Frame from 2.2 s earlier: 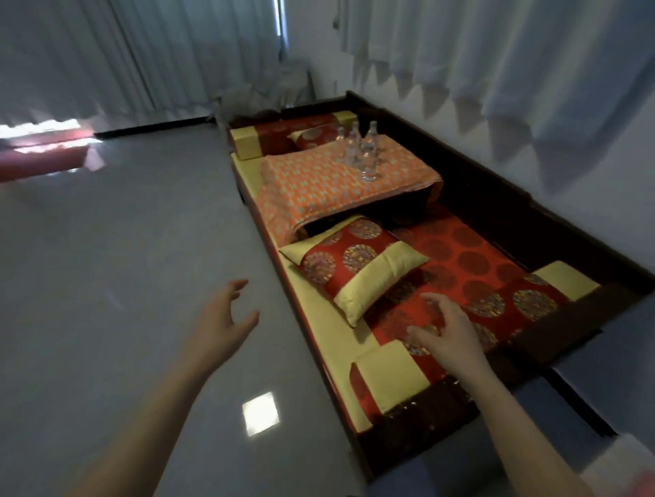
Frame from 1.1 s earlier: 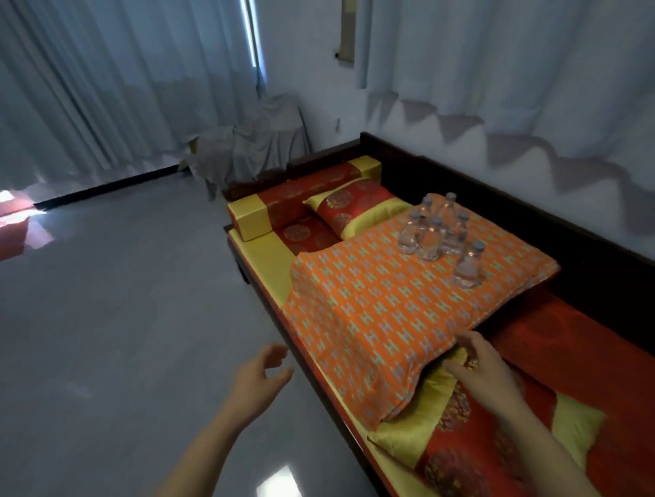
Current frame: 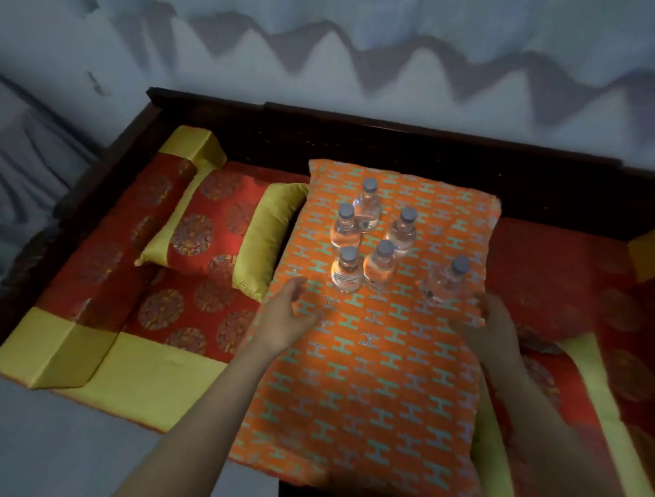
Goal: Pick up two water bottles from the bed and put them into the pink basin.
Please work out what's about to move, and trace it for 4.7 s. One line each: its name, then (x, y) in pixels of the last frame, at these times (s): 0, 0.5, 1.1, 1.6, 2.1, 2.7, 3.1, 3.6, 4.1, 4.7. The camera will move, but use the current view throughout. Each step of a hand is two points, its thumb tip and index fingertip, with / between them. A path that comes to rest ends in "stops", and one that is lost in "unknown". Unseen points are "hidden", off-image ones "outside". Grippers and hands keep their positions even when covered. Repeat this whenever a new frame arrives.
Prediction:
clear water bottle with gray cap: (347, 271) (349, 273) (358, 259) (492, 308) outside outside outside outside outside outside
clear water bottle with gray cap: (446, 282) (448, 284) (472, 288) (641, 413) outside hidden hidden hidden hidden outside
left hand: (323, 314)/(307, 280) (360, 288)/(355, 259) (369, 272)/(364, 240) (497, 346)/(504, 301) outside outside unknown
right hand: (449, 324)/(469, 297) (421, 281)/(439, 261) (448, 281)/(478, 273) (620, 414)/outside outside unknown

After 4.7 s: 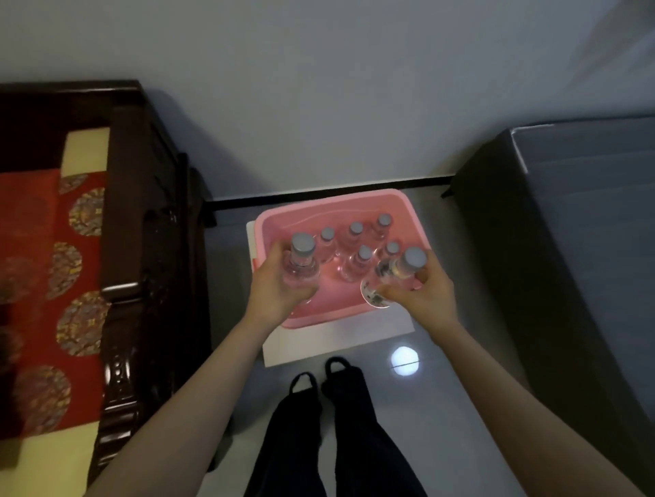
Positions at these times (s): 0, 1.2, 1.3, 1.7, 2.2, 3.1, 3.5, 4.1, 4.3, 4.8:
clear water bottle with gray cap: (301, 264) (302, 280) (301, 287) (300, 275) (300, 275) (299, 285) hidden hidden hidden hidden
clear water bottle with gray cap: (392, 278) (331, 276) (330, 276) (330, 270) (329, 269) (335, 278) hidden hidden hidden hidden
left hand: (319, 289)/(299, 251) (308, 282)/(300, 265) (301, 288)/(303, 273) (291, 279)/(300, 268) (298, 280)/(298, 252) (90, 229)/(48, 195) outside unknown
right hand: (378, 292)/(396, 257) (333, 276)/(328, 259) (335, 275)/(328, 261) (332, 267)/(332, 262) (338, 270)/(325, 253) (232, 185)/(223, 154) outside unknown

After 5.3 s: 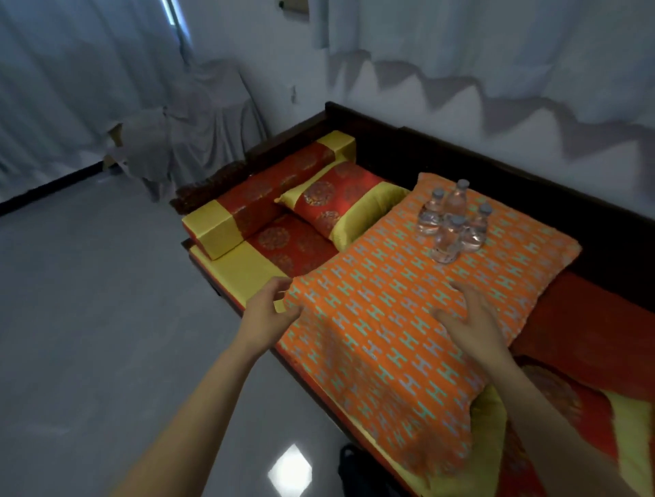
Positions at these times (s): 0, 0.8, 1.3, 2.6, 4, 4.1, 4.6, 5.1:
clear water bottle with gray cap: (431, 212) (431, 212) (433, 220) (465, 201) outside outside hidden hidden
clear water bottle with gray cap: (448, 240) (448, 240) (450, 244) (506, 242) hidden hidden hidden hidden
left hand: (302, 304)/(293, 281) (366, 210)/(362, 196) (430, 213)/(435, 192) (460, 197)/(472, 178) outside outside unknown
right hand: (431, 313)/(449, 285) (432, 235)/(465, 225) (440, 233)/(457, 227) (481, 231)/(515, 226) unknown

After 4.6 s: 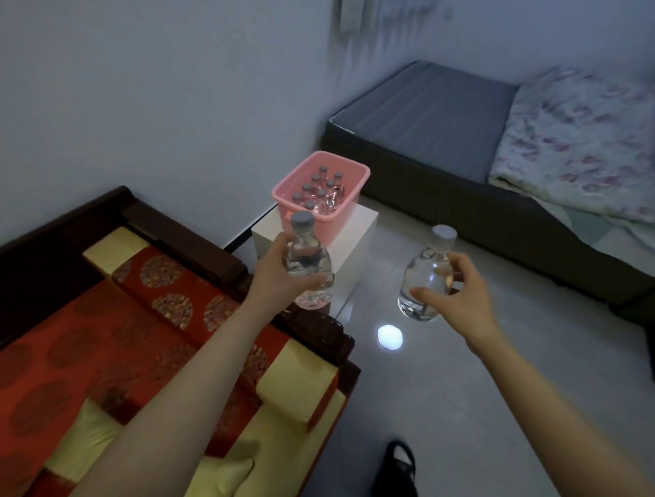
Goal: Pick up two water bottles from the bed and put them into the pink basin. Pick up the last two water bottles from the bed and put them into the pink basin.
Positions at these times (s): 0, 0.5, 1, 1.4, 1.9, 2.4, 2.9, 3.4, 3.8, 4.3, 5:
clear water bottle with gray cap: (308, 262) (372, 180) (355, 153) (343, 151) (338, 173) (343, 190) (340, 196) (341, 191) (342, 191) (342, 191) hidden
clear water bottle with gray cap: (428, 275) (453, 173) (413, 132) (376, 130) (352, 155) (346, 178) (347, 182) (348, 179) (349, 169) hidden hidden
left hand: (327, 278)/(309, 247) (388, 190)/(366, 173) (367, 164)/(349, 147) (354, 159)/(337, 144) (349, 178)/(331, 168) (348, 193)/(342, 190) (342, 198)/(337, 196) (342, 193)/(339, 189) (334, 177)/(328, 176) (294, 160)/(277, 156) outside
right hand: (409, 292)/(434, 258) (442, 190)/(450, 166) (406, 146)/(409, 130) (373, 142)/(373, 129) (354, 166)/(343, 155) (353, 186)/(344, 180) (352, 184)/(339, 187) (352, 184)/(347, 183) (341, 157)/(333, 158) (303, 137)/(289, 127) (290, 389)/(246, 393)

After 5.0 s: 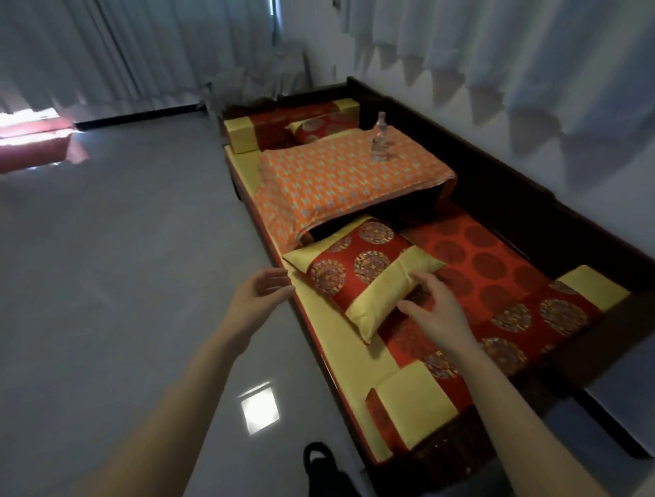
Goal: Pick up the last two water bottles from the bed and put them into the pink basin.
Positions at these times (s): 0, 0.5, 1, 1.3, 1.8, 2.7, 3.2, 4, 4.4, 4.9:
clear water bottle with gray cap: (380, 127) (380, 127) (380, 127) (380, 127) (380, 127) (379, 128) (364, 110) (361, 91) (344, 117) (355, 181)
clear water bottle with gray cap: (381, 144) (381, 144) (381, 144) (381, 144) (381, 144) (380, 145) (379, 133) (359, 123) (332, 164) (320, 241)
left hand: (295, 290)/(292, 276) (248, 195)/(246, 180) (222, 144)/(224, 140) (238, 129)/(242, 125) (297, 111)/(302, 109) (376, 129)/(385, 125) (367, 109)/(370, 106) (359, 91)/(367, 88) (340, 117)/(353, 115) (346, 178)/(372, 185)
right hand: (398, 301)/(407, 272) (324, 207)/(332, 192) (284, 159)/(293, 148) (291, 146)/(303, 137) (335, 134)/(350, 128) (370, 136)/(389, 134) (369, 123)/(382, 124) (348, 106)/(364, 111) (321, 141)/(338, 150) (312, 210)/(327, 221)

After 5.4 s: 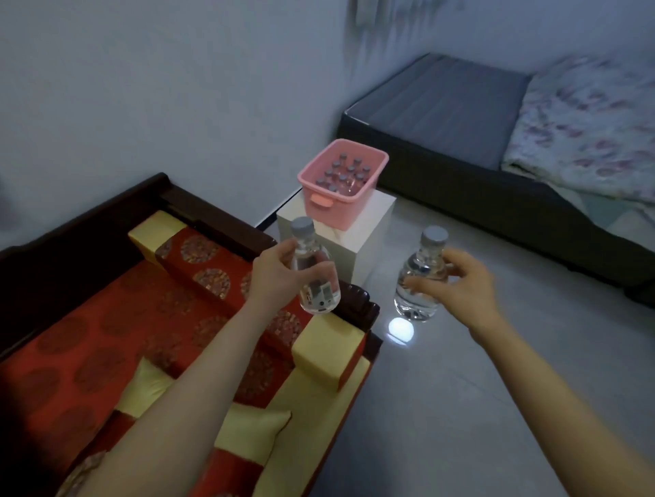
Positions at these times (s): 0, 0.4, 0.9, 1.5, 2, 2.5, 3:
clear water bottle with gray cap: (313, 266) (380, 187) (400, 144) (363, 133) (354, 143) (356, 157) (354, 164)
clear water bottle with gray cap: (423, 275) (481, 182) (480, 123) (400, 113) (366, 143) (358, 168) (357, 171)
left hand: (329, 265)/(318, 254) (392, 188)/(379, 180) (407, 145)/(392, 143) (363, 138)/(354, 137) (351, 159)/(346, 159) (354, 170)/(349, 170) (351, 182)/(351, 182)
right hand: (407, 281)/(419, 256) (461, 197)/(471, 178) (463, 140)/(470, 124) (394, 128)/(393, 119) (365, 157)/(359, 154) (360, 176)/(359, 180) (359, 176)/(351, 180)

